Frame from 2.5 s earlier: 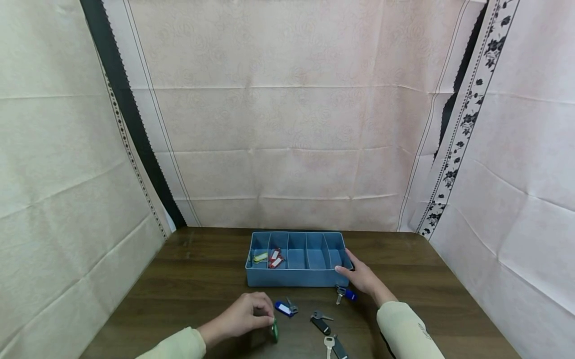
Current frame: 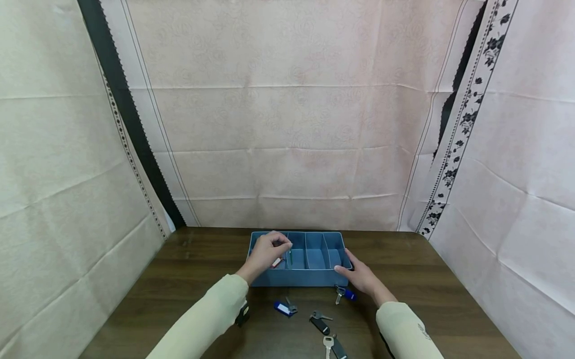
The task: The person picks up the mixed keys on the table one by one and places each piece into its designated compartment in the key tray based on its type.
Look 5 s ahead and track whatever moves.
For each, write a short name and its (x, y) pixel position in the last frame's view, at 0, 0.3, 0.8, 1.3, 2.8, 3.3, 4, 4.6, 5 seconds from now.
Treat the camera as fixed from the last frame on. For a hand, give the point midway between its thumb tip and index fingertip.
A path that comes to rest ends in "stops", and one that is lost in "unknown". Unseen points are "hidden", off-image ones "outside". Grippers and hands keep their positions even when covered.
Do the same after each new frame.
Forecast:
key with green tag: (290, 256) (291, 252) (295, 248) (297, 248) (300, 267) stops
left hand: (289, 245) (290, 240) (294, 237) (296, 238) (262, 251) (258, 252) stops

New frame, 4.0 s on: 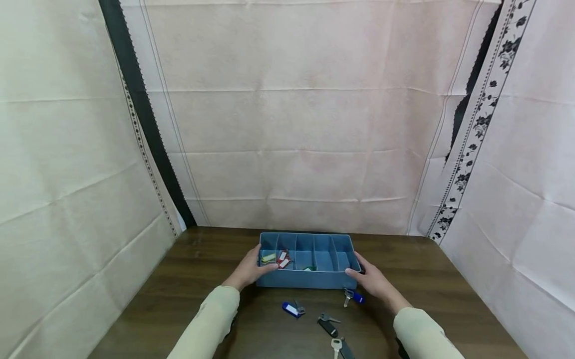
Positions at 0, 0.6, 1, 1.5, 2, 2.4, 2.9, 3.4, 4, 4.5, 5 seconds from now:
right hand: (348, 260) (357, 264) (360, 273) (346, 290) (332, 302) (325, 308) (320, 313) (317, 317) (317, 318) (317, 314) (318, 303)

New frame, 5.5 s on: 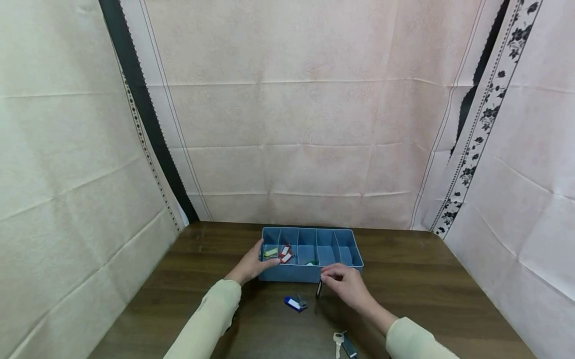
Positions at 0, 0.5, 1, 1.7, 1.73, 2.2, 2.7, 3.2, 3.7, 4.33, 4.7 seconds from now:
small key with black tag: (320, 288) (324, 270) (326, 259) (331, 247) (331, 247) (332, 242) (324, 262) stops
right hand: (319, 277) (322, 263) (326, 251) (331, 237) (332, 237) (332, 232) (331, 228) (335, 230) (331, 235) (328, 246) (329, 256)

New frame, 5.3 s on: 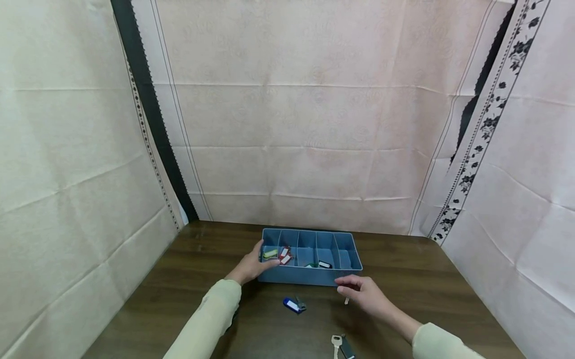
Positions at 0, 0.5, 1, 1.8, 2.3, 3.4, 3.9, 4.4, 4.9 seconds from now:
large key with black tag: (341, 346) (341, 346) (341, 346) (341, 346) (342, 347) (334, 314) (334, 296) (334, 277) (334, 258)
right hand: (334, 285) (341, 309) (344, 324) (341, 337) (340, 337) (332, 302) (331, 283) (331, 265) (333, 246)

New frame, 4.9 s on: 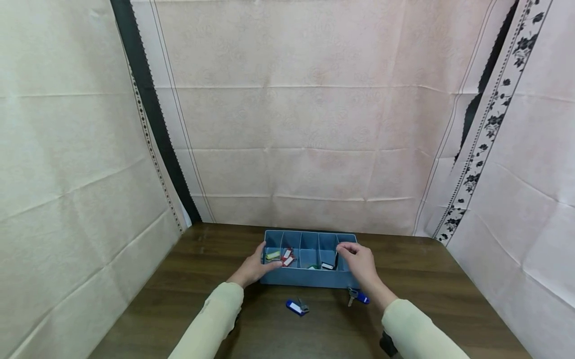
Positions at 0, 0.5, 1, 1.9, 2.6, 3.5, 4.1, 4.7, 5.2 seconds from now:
large key with black tag: (337, 259) (340, 249) (338, 248) (334, 259) stops
right hand: (335, 247) (338, 237) (337, 237) (342, 235) (356, 238) (370, 268) (357, 282) (352, 288) (351, 289)

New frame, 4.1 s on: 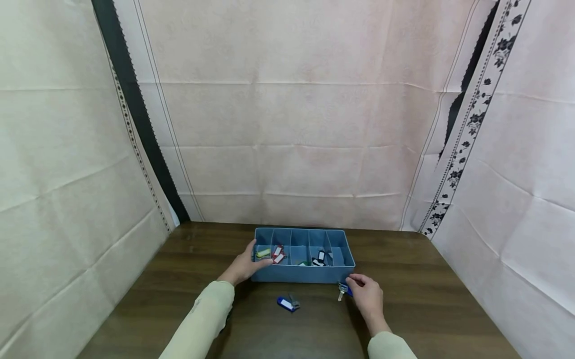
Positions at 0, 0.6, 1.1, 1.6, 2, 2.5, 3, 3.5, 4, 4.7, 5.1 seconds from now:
key with blue tag: (345, 290) (345, 290) (341, 290) (341, 291) (341, 292) (341, 292) (343, 279) (341, 268) (344, 261) (340, 250) (340, 244)
right hand: (347, 277) (342, 283) (341, 284) (340, 285) (341, 285) (343, 283) (345, 272) (344, 260) (346, 249) (345, 238) (344, 234)

